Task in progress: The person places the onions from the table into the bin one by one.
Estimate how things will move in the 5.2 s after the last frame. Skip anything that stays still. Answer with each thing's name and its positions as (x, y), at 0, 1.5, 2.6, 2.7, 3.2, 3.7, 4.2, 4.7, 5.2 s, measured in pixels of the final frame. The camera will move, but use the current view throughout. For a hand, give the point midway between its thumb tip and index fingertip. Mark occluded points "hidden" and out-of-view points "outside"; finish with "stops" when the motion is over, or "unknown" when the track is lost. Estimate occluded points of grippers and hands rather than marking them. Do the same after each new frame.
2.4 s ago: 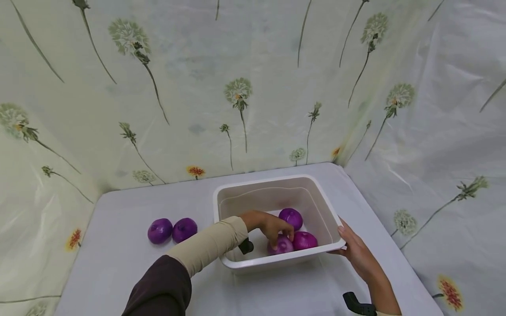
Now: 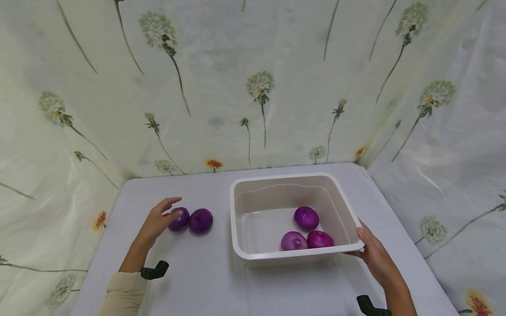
purple onion: (179, 219) (177, 220) (203, 183) (209, 180) (237, 171) (274, 181) (290, 200) (293, 206) (287, 216)
left hand: (194, 203) (189, 215) (215, 182) (221, 179) (249, 172) (285, 181) (300, 199) (303, 206) (298, 214)

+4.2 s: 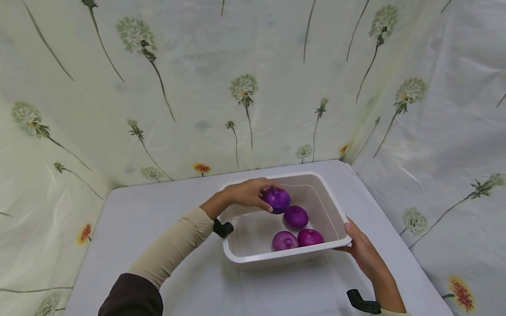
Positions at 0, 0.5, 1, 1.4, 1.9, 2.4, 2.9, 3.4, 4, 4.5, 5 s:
purple onion: (277, 199) (281, 205) (275, 216) (275, 219) (273, 223) (274, 225) (276, 224) (276, 224) (270, 221) stops
left hand: (287, 199) (290, 205) (286, 213) (284, 216) (283, 220) (285, 223) (286, 224) (287, 224) (295, 201) (244, 183) (208, 210)

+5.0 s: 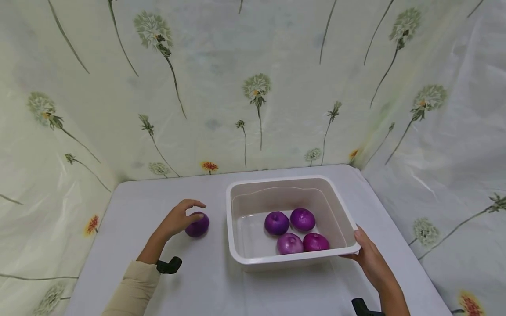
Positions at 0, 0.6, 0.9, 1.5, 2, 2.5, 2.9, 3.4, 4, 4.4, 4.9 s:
dark purple onion: (198, 225) (198, 223) (196, 221) (197, 199) (233, 188) (260, 202) (268, 220) (262, 236) (260, 245) stops
left hand: (216, 209) (212, 219) (209, 216) (210, 196) (244, 185) (271, 200) (279, 219) (275, 235) (274, 245) stops

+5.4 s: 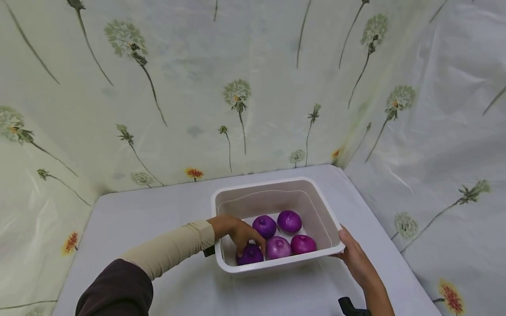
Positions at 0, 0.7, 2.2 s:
left hand: (261, 252) (274, 237) (182, 230)

